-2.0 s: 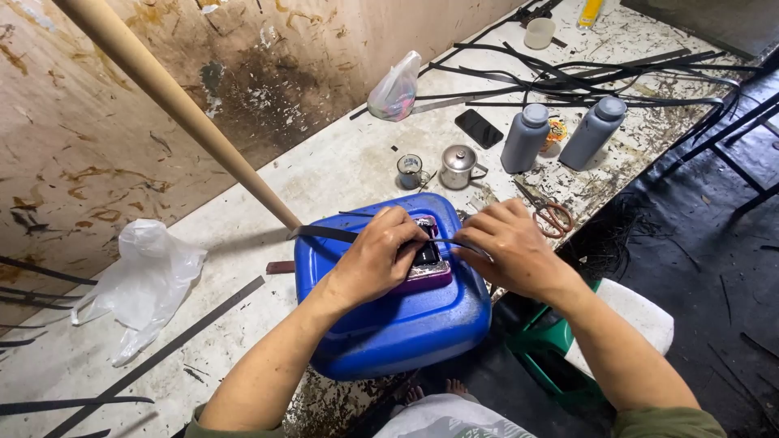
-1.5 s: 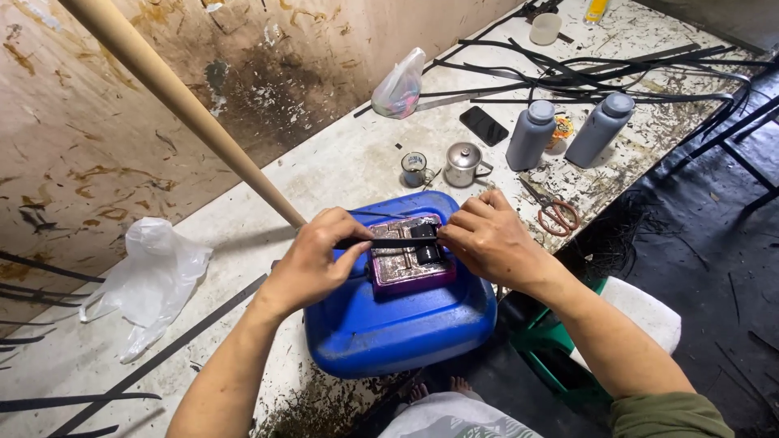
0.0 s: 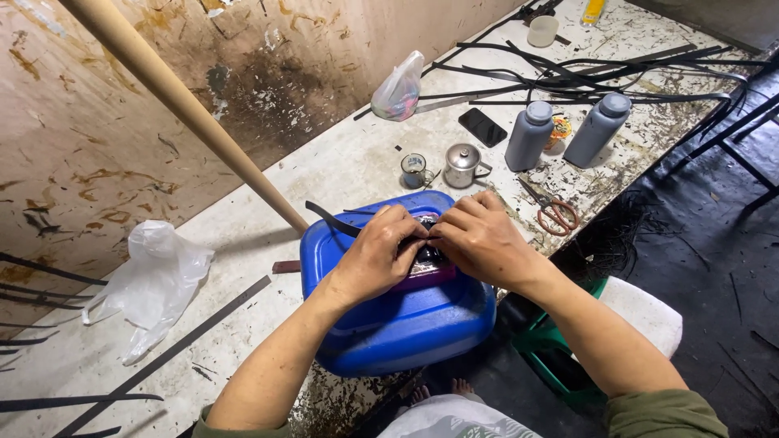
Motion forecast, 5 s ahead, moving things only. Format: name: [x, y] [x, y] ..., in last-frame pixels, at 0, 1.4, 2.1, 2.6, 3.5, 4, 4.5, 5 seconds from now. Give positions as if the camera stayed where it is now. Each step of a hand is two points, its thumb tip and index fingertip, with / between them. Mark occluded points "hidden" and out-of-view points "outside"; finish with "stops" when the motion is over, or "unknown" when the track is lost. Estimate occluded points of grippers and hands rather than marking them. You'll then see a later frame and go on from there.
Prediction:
long black leather strip: [427, 237] [422, 239] [438, 239] [409, 241] [448, 235] [430, 235] [419, 238] [423, 235]
left hand: [424, 242]/[427, 237] [391, 245]/[394, 241] [421, 242]/[424, 238] [366, 244]/[369, 241] [419, 239]/[421, 236] [423, 237]/[425, 234] [392, 242]/[396, 235] [393, 240]/[397, 235]
right hand: [431, 234]/[440, 235] [471, 235]/[477, 239] [445, 240]/[447, 233] [429, 233]/[443, 237] [484, 234]/[487, 235] [434, 229]/[445, 234] [436, 229]/[446, 233] [440, 226]/[450, 233]

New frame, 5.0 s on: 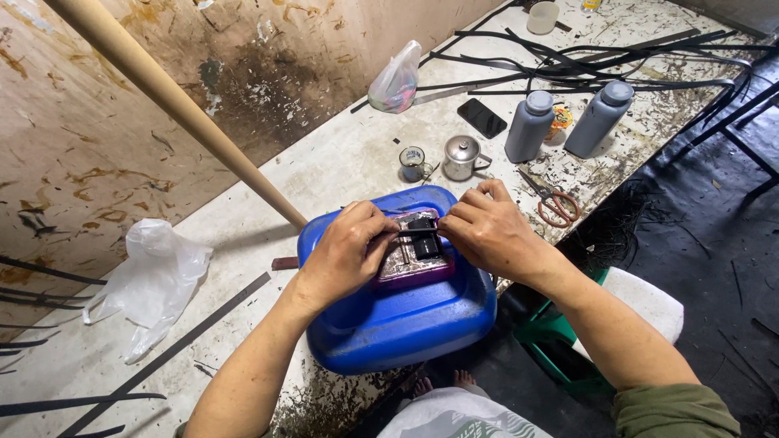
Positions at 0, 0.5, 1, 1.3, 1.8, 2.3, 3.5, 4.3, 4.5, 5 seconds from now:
long black leather strip: [422, 231] [403, 232] [417, 229] [422, 229] [436, 227] [449, 226] [452, 222] [458, 211] [456, 211] [451, 213]
left hand: [392, 237]/[396, 232] [374, 238]/[378, 234] [389, 234]/[394, 228] [395, 232]/[400, 227] [411, 232]/[414, 227] [427, 230]/[429, 227] [420, 233]/[419, 235] [429, 232]/[433, 227] stops
right hand: [439, 222]/[450, 229] [417, 222]/[432, 225] [432, 222]/[447, 227] [436, 222]/[453, 226] [453, 221]/[467, 226] [459, 228]/[463, 224] [475, 214]/[480, 220] [500, 197]/[498, 202] [494, 197]/[494, 203] [486, 204]/[480, 207]

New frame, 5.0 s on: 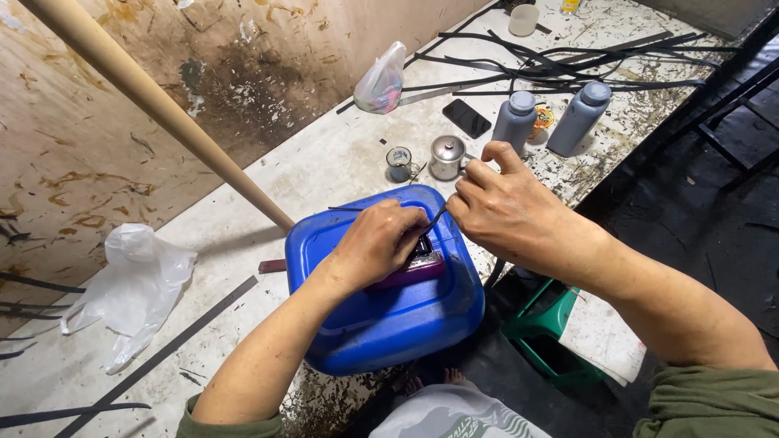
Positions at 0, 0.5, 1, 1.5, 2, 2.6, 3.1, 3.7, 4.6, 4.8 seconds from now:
long black leather strip: [441, 213] [464, 205] [503, 251] [544, 342] [523, 397] outside outside outside outside outside
left hand: [421, 231]/[426, 227] [431, 226]/[432, 223] [466, 267]/[459, 268] [526, 337]/[525, 348] [484, 374]/[493, 377] [416, 419]/[416, 432] outside outside outside outside
right hand: [475, 203]/[469, 206] [499, 202]/[500, 210] [529, 255]/[525, 263] [560, 359]/[561, 365] [535, 425]/[543, 429] outside outside outside outside outside

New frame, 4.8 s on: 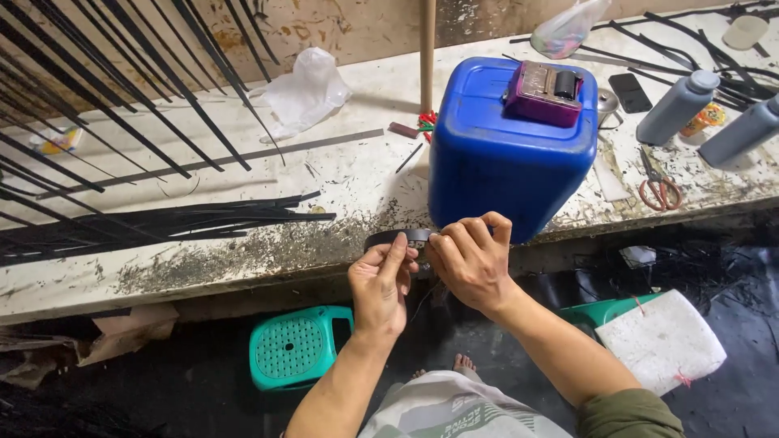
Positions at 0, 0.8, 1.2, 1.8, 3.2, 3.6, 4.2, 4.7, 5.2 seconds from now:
long black leather strip: [420, 236] [427, 237] [419, 238] [402, 251] [479, 277] [489, 277] [532, 257] [528, 228] [497, 217]
left hand: [402, 237]/[407, 250] [287, 265]/[290, 275] [281, 277]/[287, 281] [345, 274]/[353, 280] [401, 309]/[414, 313] [436, 300]/[444, 303] [417, 310]/[424, 309] [408, 320]/[415, 318] [411, 329]/[418, 326]
right hand: [427, 236]/[431, 235] [472, 228]/[479, 236] [464, 231]/[469, 238] [417, 247]/[424, 255] [511, 282]/[510, 279] [519, 281]/[519, 278] [575, 245]/[579, 250] [534, 261]/[542, 258] [516, 252]/[546, 239]

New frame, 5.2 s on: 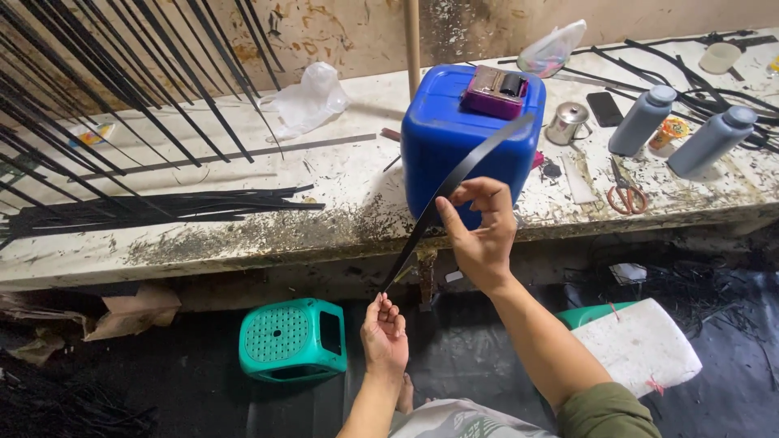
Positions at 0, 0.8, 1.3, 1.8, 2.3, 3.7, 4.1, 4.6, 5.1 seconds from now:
long black leather strip: [446, 189] [391, 181] [282, 265] [206, 405] outside outside outside hidden hidden
left hand: [378, 298]/[384, 296] [368, 314]/[372, 312] [307, 339]/[315, 360] [153, 313]/[122, 318] outside outside outside unknown
right hand: [442, 201]/[465, 189] [393, 161]/[396, 153] [285, 228]/[288, 228] [215, 308]/[215, 315] [141, 428]/outside outside unknown

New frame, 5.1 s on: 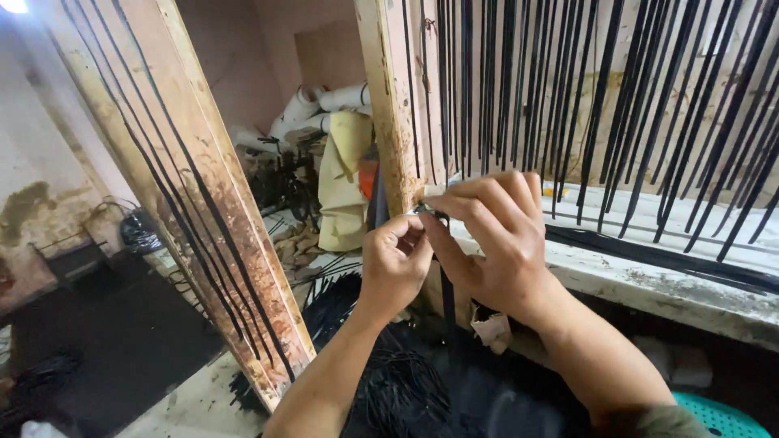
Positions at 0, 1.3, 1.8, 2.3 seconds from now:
long black leather strip: [448, 304] [330, 199] [331, 159] [336, 135]
left hand: [434, 231]/[440, 240] [316, 75]/[322, 83] [300, 3]/[307, 15] outside

